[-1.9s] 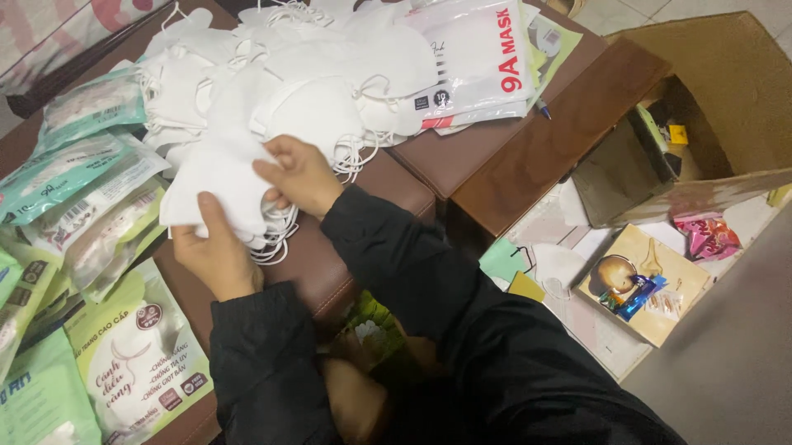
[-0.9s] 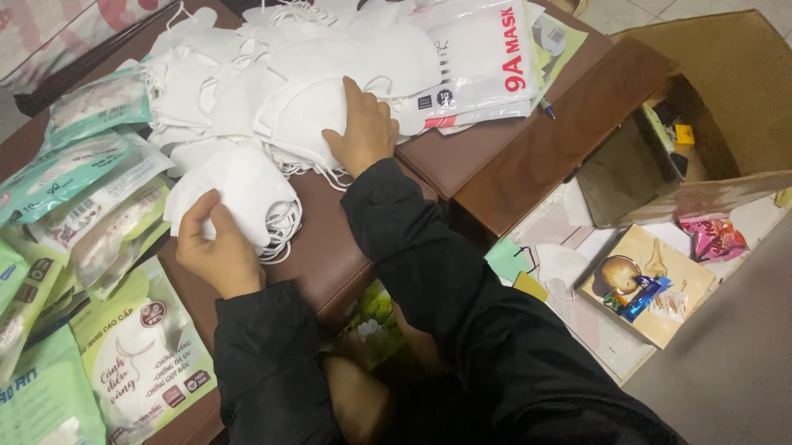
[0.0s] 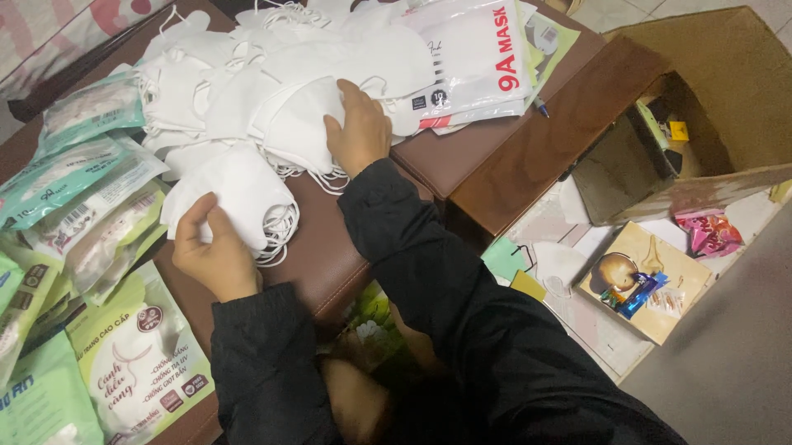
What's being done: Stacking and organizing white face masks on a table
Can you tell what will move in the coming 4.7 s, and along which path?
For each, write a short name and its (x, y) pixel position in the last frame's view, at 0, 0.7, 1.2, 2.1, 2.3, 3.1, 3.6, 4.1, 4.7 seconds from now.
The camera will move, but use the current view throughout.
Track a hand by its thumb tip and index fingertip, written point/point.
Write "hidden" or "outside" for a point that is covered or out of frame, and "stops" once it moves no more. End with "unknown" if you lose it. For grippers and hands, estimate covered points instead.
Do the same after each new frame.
stack of white face masks: (229, 198) (228, 213) (226, 198) (239, 214) (235, 208) (238, 199) (241, 196) (245, 207) (243, 211)
white face mask: (303, 124) (217, 187) (222, 193) hidden hidden hidden hidden hidden hidden
white face mask: hidden (304, 122) (304, 122) (232, 187) (232, 195) hidden hidden hidden hidden
white face mask: hidden hidden hidden (305, 117) (305, 117) (301, 119) (300, 122) (241, 186) (240, 191)
left hand: (215, 210)/(213, 198) (209, 198)/(210, 194) (202, 214)/(135, 200) (203, 191)/(215, 189) (205, 204)/(211, 200) (205, 204)/(217, 203) (203, 207)/(198, 201) (178, 196)/(189, 179) (227, 192)/(183, 188)
right hand: (330, 118)/(341, 82) (247, 166)/(250, 162) (323, 134)/(339, 92) (250, 171)/(253, 163) (261, 161)/(266, 153) (323, 108)/(360, 48) (324, 100)/(327, 87) (263, 148)/(264, 140) (252, 164)/(255, 132)

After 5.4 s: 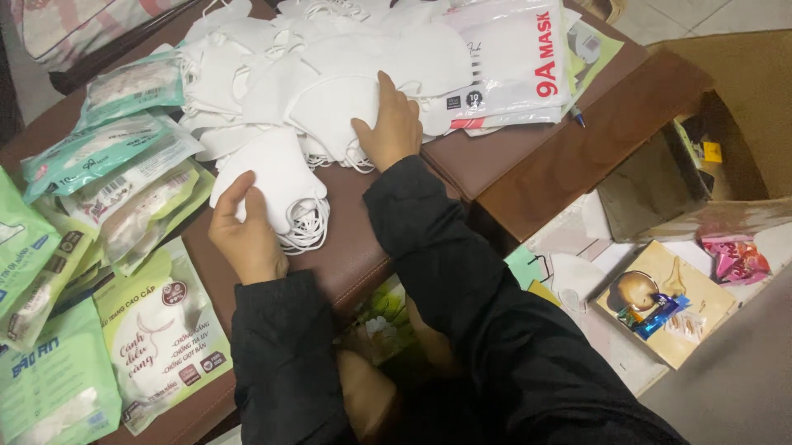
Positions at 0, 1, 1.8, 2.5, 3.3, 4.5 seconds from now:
stack of white face masks: (270, 180) (269, 184) (269, 183) (268, 182) (269, 183) (255, 187)
white face mask: (334, 114) (264, 177) hidden hidden hidden hidden
white face mask: hidden (323, 108) (324, 99) (262, 172) hidden hidden
white face mask: hidden hidden hidden (321, 96) (327, 90) (247, 180)
left hand: (254, 191)/(250, 176) (247, 189)/(213, 173) (244, 192)/(243, 180) (235, 184)/(234, 180) (246, 200)/(246, 182) (225, 186)/(219, 185)
right hand: (355, 120)/(384, 73) (330, 117)/(337, 99) (360, 87)/(357, 83) (333, 139)/(330, 109) (366, 85)/(369, 86) (331, 135)/(330, 129)

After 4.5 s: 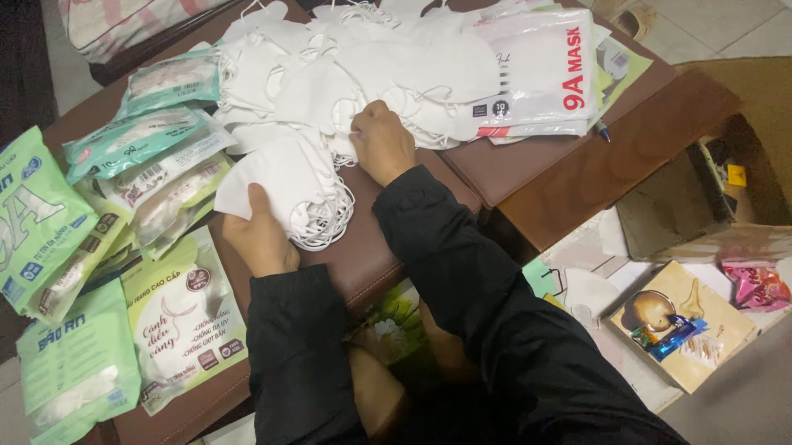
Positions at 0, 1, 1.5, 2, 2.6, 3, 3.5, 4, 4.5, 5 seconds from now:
stack of white face masks: (280, 183) (286, 185) (286, 182) (205, 192) (205, 194) (206, 197) (259, 187) (289, 186) (279, 185) (283, 191)
bunch of white face masks: hidden hidden hidden (323, 184) (305, 180) (351, 109) (371, 114) (377, 117) stops
white face mask: (322, 96) (351, 118) (291, 148) (199, 194) hidden hidden hidden hidden hidden hidden
white face mask: hidden hidden hidden hidden hidden hidden hidden (356, 120) (351, 116) (283, 172)
left hand: (252, 180)/(246, 179) (262, 183)/(250, 183) (238, 182)/(259, 163) (188, 205)/(189, 180) (188, 208)/(188, 184) (192, 207)/(185, 190) (248, 192)/(222, 180) (272, 199)/(282, 183) (266, 197)/(266, 178) (267, 170)/(270, 168)
right hand: (356, 137)/(355, 131) (373, 111)/(380, 100) (337, 126)/(345, 114) (303, 171)/(326, 142) (281, 210)/(302, 126) (320, 135)/(371, 55) (363, 128)/(389, 92) (374, 128)/(395, 87) (376, 113)/(377, 95) (303, 174)/(306, 144)

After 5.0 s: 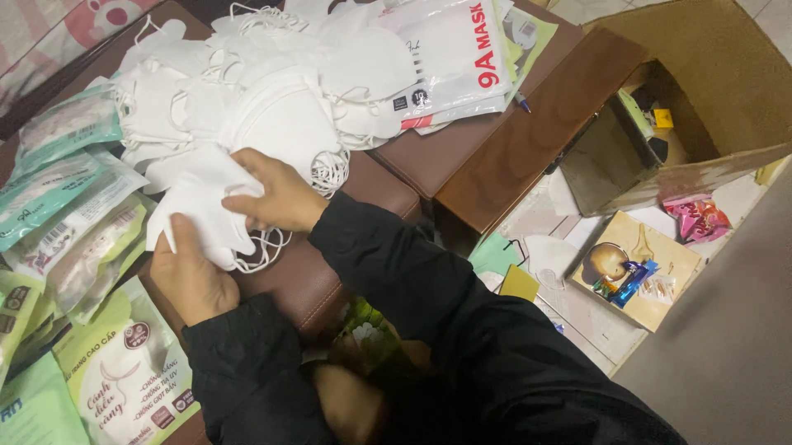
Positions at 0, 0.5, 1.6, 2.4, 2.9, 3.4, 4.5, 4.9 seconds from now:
stack of white face masks: (205, 225) (204, 222) (210, 208) (201, 219) (208, 223) (211, 216) (213, 224) (217, 214)
white face mask: (287, 131) (287, 131) (287, 131) (234, 133) (208, 212) (208, 211) hidden hidden
white face mask: hidden hidden hidden hidden (284, 125) (272, 136) (209, 214) (215, 209)
left hand: (180, 207)/(185, 203) (195, 206)/(177, 208) (195, 223)/(187, 208) (163, 217)/(183, 216) (180, 209)/(181, 207) (176, 211)/(176, 207) (187, 204)/(183, 205) (189, 206)/(181, 207)
right hand: (225, 202)/(222, 170) (229, 178)/(234, 172) (304, 134)/(312, 87) (289, 106)/(296, 100) (230, 177)/(234, 165) (294, 142)/(299, 95) (230, 187)/(235, 172) (292, 142)/(302, 95)

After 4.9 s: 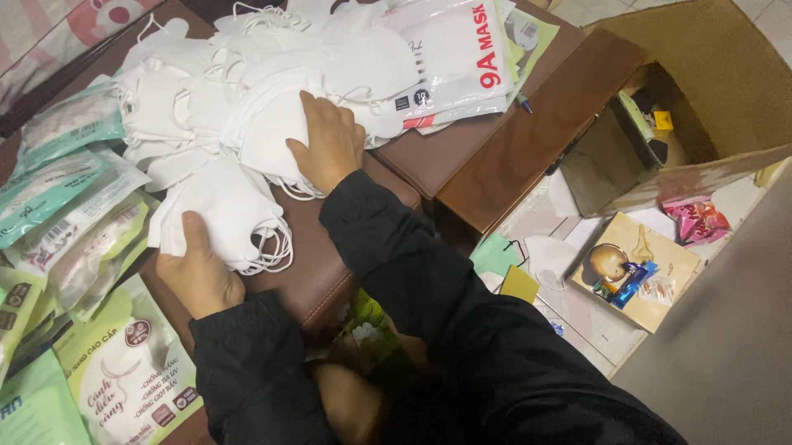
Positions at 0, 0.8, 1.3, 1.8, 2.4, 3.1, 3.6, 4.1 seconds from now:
white face mask: (277, 133) (241, 138) (211, 206) (221, 189) (222, 195) hidden hidden hidden
white face mask: hidden hidden (285, 127) (285, 127) (285, 127) (285, 127) (279, 135) (238, 163)
left hand: (191, 205)/(183, 205) (177, 218)/(169, 216) (147, 225)/(171, 212) (202, 204)/(143, 208) (210, 214)/(198, 204) (211, 215)/(202, 205) (214, 215)/(204, 203) (194, 208)/(200, 203)
right hand: (294, 141)/(304, 94) (271, 121)/(270, 114) (226, 195)/(244, 167) (228, 177)/(241, 138) (290, 136)/(300, 89) (298, 142)/(317, 93) (314, 123)/(315, 95) (272, 125)/(274, 109)

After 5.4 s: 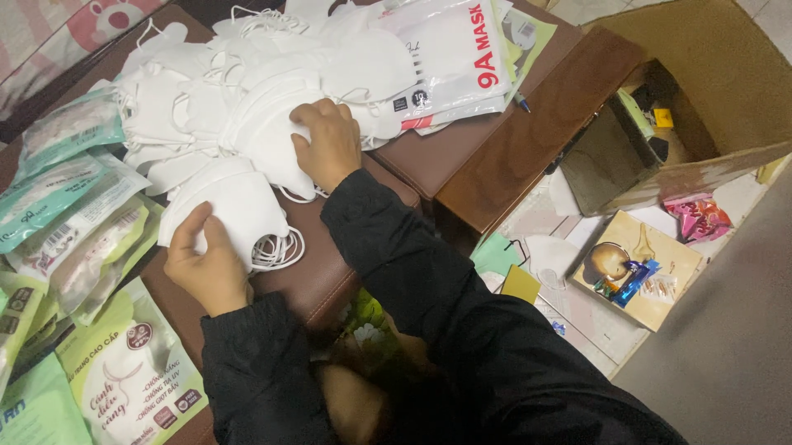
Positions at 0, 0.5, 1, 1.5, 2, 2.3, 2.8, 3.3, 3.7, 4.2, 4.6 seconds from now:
stack of white face masks: (226, 210) (227, 210) (223, 227) (219, 218) (213, 217) (221, 214) (230, 223) (228, 225) (225, 219) (229, 209) (231, 208)
white face mask: (277, 136) (274, 144) (237, 171) (221, 211) (210, 213) hidden hidden hidden hidden hidden hidden
white face mask: hidden hidden hidden (283, 128) (283, 128) (275, 131) (229, 187) (223, 187) (238, 142) (226, 202) hidden
left hand: (214, 222)/(208, 208) (211, 222)/(207, 205) (180, 207)/(201, 205) (191, 210)/(192, 211) (194, 230)/(119, 218) (201, 228)/(198, 208) (184, 207)/(204, 201) (177, 212)/(194, 201) (172, 220)/(190, 209) (190, 208)/(191, 202) (194, 212)/(189, 200)
right hand: (298, 137)/(294, 119) (299, 144)/(297, 117) (259, 137)/(267, 105) (245, 176)/(240, 150) (305, 135)/(323, 82) (298, 112)/(304, 104) (251, 152)/(255, 132) (254, 148)/(256, 138) (284, 118)/(281, 116) (260, 146)/(262, 128) (302, 138)/(314, 91)

